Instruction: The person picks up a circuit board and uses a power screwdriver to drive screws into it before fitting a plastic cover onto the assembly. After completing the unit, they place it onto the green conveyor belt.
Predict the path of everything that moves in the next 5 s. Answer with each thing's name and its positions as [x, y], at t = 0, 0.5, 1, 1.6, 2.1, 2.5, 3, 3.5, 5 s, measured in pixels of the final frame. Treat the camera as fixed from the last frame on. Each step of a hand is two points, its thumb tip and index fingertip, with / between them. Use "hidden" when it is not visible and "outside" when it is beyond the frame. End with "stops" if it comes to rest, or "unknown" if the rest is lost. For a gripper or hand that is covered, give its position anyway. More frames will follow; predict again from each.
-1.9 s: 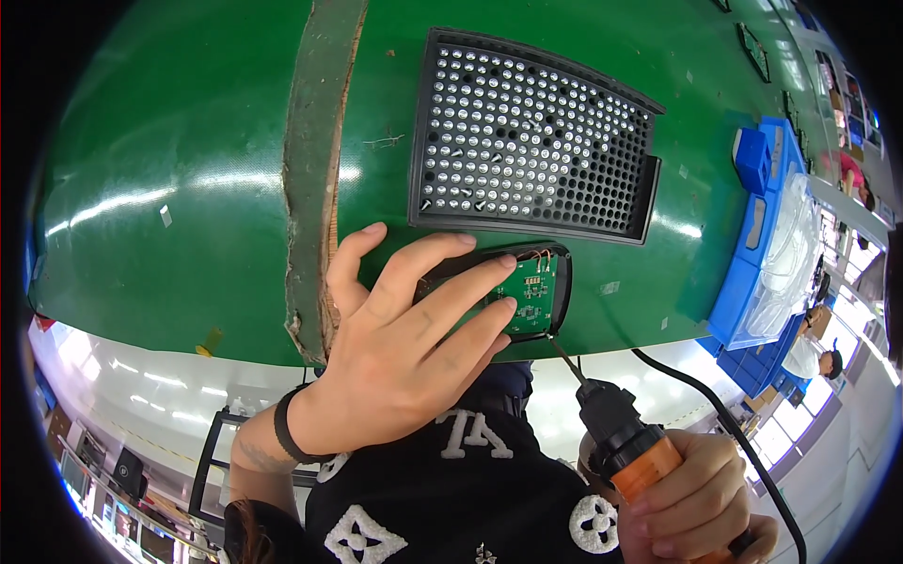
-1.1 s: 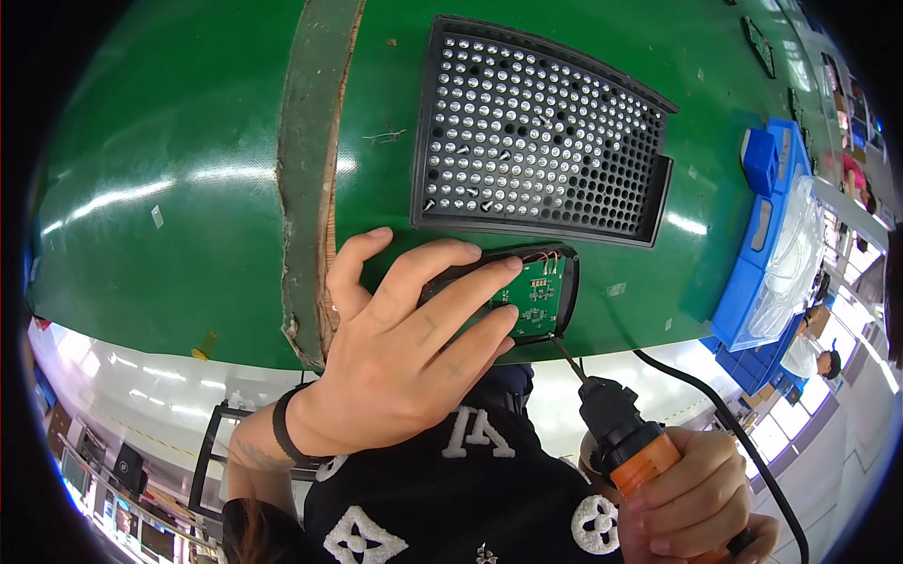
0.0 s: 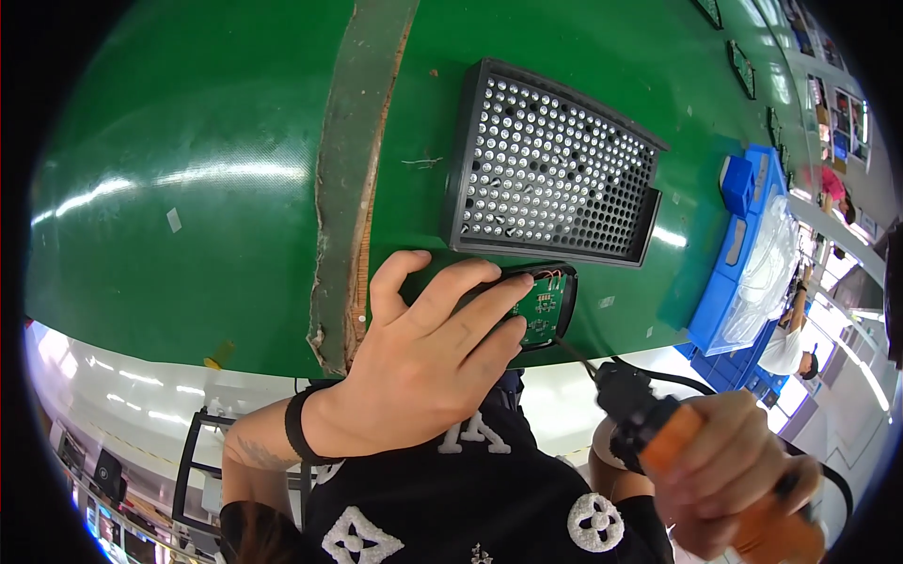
orange power screwdriver: [680, 441] [724, 355] [719, 346] [634, 457] [606, 447] [607, 451] [563, 458] [748, 433] [760, 258]
green circuit board in black housing: [522, 307] [506, 313] [504, 312] [506, 313] [501, 311] [510, 313] [501, 312] [622, 108] hidden
green circuit board in black housing: hidden hidden hidden hidden hidden hidden hidden outside [555, 291]
left hand: [494, 349]/[512, 326] [454, 331]/[452, 285] [449, 332]/[451, 291] [460, 331]/[459, 292] [458, 335]/[456, 294] [463, 335]/[461, 294] [463, 327]/[458, 295] [605, 41]/[556, 17] [496, 340]/[522, 305]
right hand: [718, 533]/[804, 492] [789, 454]/[847, 397] [788, 447]/[837, 396] outside/[787, 553] outside/[779, 539] outside/[778, 554] outside [777, 485]/[813, 456] [823, 311]/[864, 281]

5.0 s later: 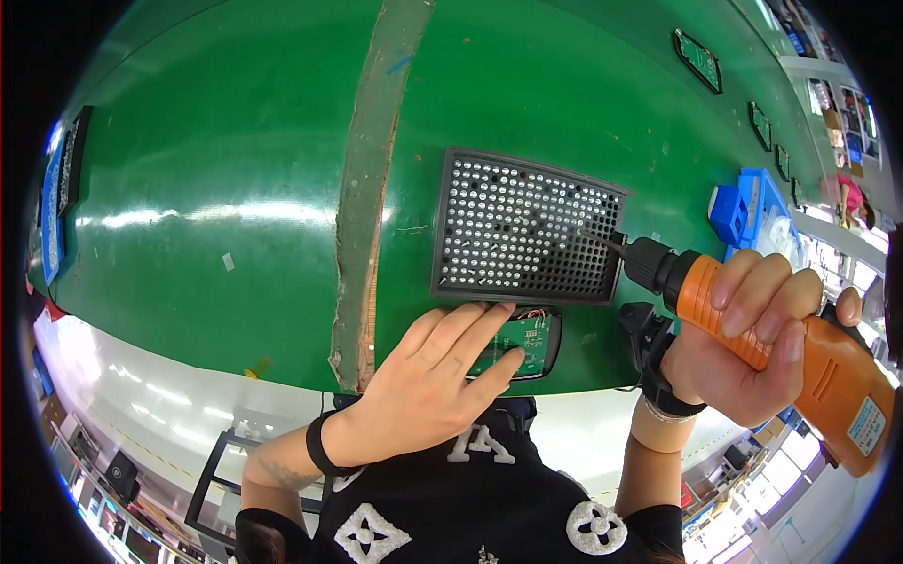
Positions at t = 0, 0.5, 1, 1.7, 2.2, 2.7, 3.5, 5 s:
orange power screwdriver: [713, 296] [698, 289] [717, 219] [650, 453] [640, 452] [642, 451] [621, 453] [584, 431]
green circuit board in black housing: [508, 343] [508, 340] [518, 330] [512, 335] [505, 338] [503, 342] [508, 343] [448, 331]
left hand: [484, 385]/[505, 354] [494, 386]/[512, 357] [503, 348]/[520, 328] [496, 351]/[510, 331] [495, 353]/[515, 335] [495, 358]/[515, 338] [500, 354]/[521, 337] [468, 331]/[467, 301]
right hand: [792, 343]/[843, 300] [793, 342]/[846, 290] [798, 208]/[818, 173] [689, 525]/[750, 494] [675, 524]/[739, 499] [676, 525]/[739, 497] [640, 542]/[715, 523] [623, 549]/[728, 516]

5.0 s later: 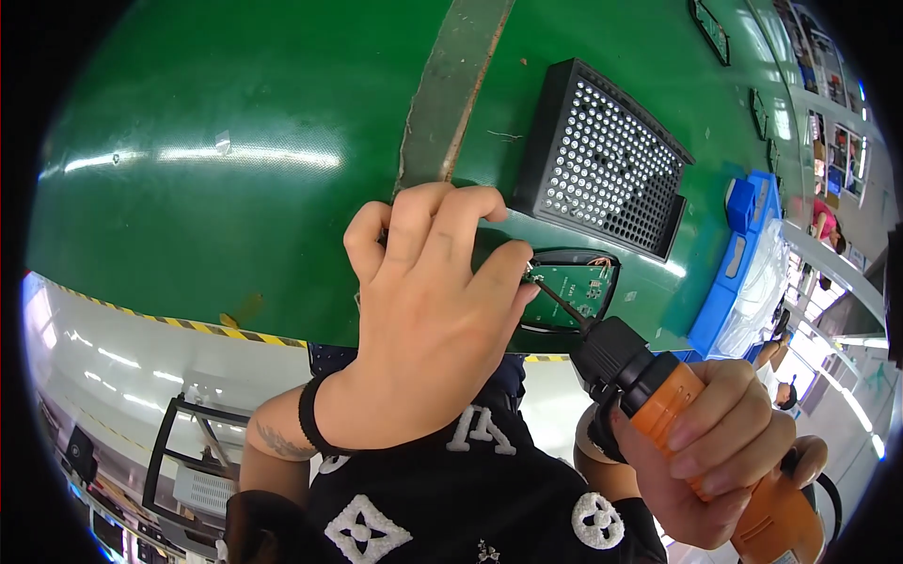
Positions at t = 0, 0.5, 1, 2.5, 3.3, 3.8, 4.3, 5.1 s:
orange power screwdriver: [673, 406] [667, 395] [714, 414] [775, 254] [771, 242] [749, 409] [675, 421] [676, 411]
green circuit board in black housing: hidden hidden outside [628, 295] [610, 268] [601, 256] [597, 263] [587, 263]
left hand: [502, 293]/[517, 257] [504, 294]/[519, 258] [521, 302]/[525, 289] [499, 371]/[555, 318] unknown
right hand: [726, 514]/[805, 467] [735, 506]/[817, 454] [762, 502]/[832, 448] [824, 290]/[851, 280] [826, 283]/[847, 265] [788, 473]/[812, 454] [702, 508]/[773, 479] [706, 492]/[774, 462]

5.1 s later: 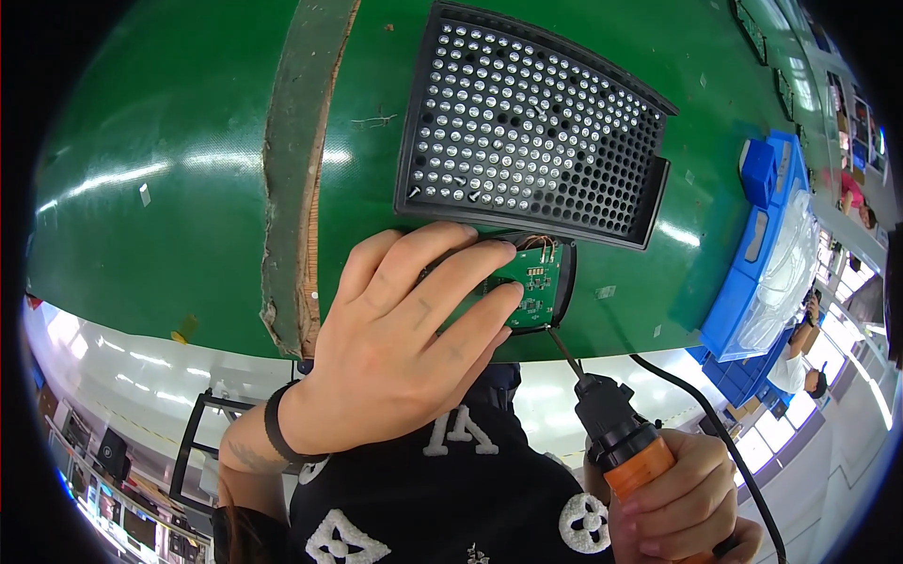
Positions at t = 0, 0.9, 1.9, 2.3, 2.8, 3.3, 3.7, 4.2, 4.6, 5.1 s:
orange power screwdriver: [642, 472] [636, 466] [775, 349] [714, 468] [680, 505] [699, 522] [716, 511] [645, 467] [637, 458] [603, 444]
green circuit board in black housing: [516, 285] [518, 286] [538, 293] [539, 296] [537, 296] [535, 298] [535, 298] [530, 296] [530, 295] [520, 291]
left hand: [473, 330]/[502, 293] [472, 333]/[507, 297] [485, 312]/[487, 261] [481, 315]/[495, 266] [472, 350]/[504, 323] [475, 372]/[504, 332] [475, 382]/[505, 349] [476, 314]/[486, 259] stops

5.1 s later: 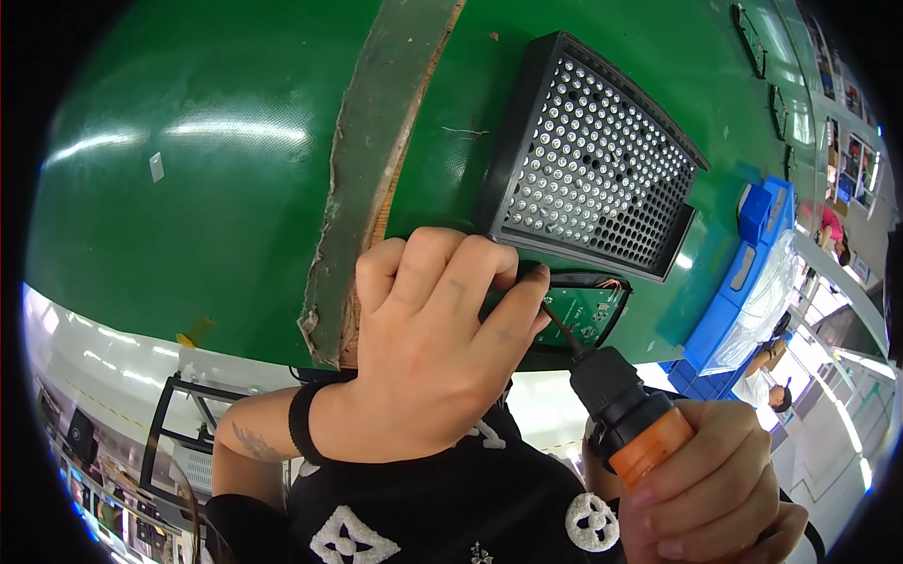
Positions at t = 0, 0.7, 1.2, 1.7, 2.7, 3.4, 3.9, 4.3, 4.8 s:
orange power screwdriver: [655, 450] [739, 495] [734, 479] [726, 494] [741, 463] [641, 513] [639, 495] stops
green circuit board in black housing: [569, 312] outside hidden hidden hidden hidden hidden hidden hidden
green circuit board in black housing: hidden [786, 49] [786, 49] [786, 49] [754, 33] [585, 335] [575, 339] stops
right hand: outside/[783, 555] [755, 553]/[789, 540] [758, 531]/[784, 504] [749, 546]/[766, 519] [766, 508]/[784, 486] outside outside outside/[713, 563] outside

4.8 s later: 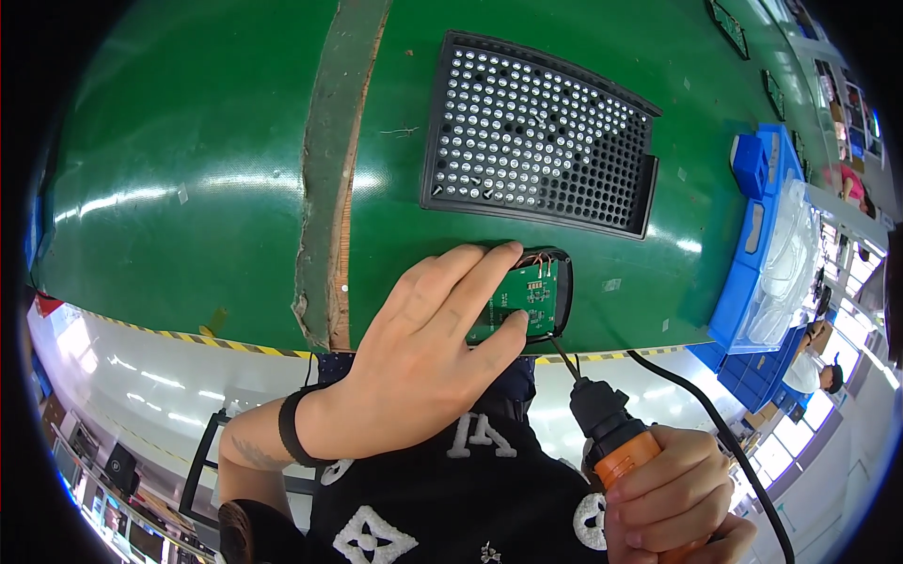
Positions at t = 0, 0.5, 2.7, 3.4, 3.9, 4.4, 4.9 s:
orange power screwdriver: [632, 464] [717, 441] [570, 438] [562, 450] [778, 426] [850, 302] [803, 195]
green circuit board in black housing: [518, 298] [526, 290] hidden [484, 299] outside outside hidden
green circuit board in black housing: hidden hidden outside outside outside [707, 3] [510, 312]
left hand: [486, 349]/[500, 319] [507, 358]/[529, 316] unknown

